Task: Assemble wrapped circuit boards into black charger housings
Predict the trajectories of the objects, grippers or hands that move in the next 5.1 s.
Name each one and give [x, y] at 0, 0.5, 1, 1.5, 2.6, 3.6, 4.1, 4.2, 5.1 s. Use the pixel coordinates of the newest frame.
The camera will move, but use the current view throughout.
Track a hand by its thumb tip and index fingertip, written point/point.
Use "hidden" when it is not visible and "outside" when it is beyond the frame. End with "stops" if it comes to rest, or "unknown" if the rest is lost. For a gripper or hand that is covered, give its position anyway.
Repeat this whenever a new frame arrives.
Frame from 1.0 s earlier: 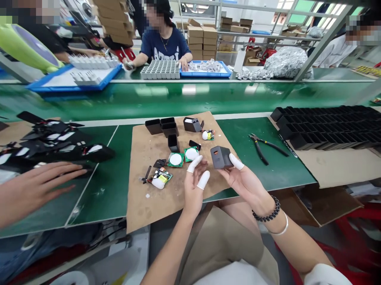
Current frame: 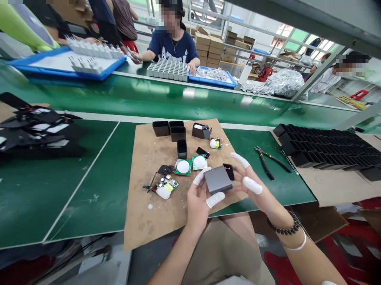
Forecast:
black charger housing with board inside: [218, 180] [230, 102] [153, 90] stops
black charger housing with board inside: [200, 131] [200, 131] [200, 131] [201, 133] [200, 117] [233, 109] [231, 107] stops
left hand: [225, 191]/[209, 169] [174, 200]/[167, 186] [179, 198]/[176, 188] stops
right hand: [235, 174]/[228, 156] [228, 112]/[226, 101] [199, 127]/[199, 116] [206, 136]/[198, 130] [204, 118]/[205, 119] [235, 108]/[242, 104] [221, 135]/[218, 130] [217, 141]/[214, 136] [222, 155]/[216, 148]

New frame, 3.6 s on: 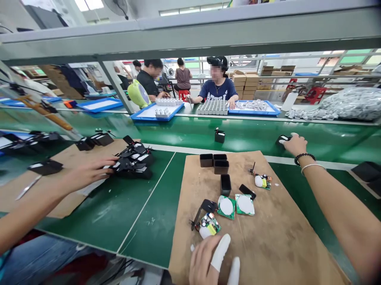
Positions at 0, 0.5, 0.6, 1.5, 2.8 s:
right hand: [282, 140]/[291, 136] [267, 171]/[263, 164] [263, 179]/[258, 171] [271, 197]/[262, 187] [287, 203]/[273, 200]

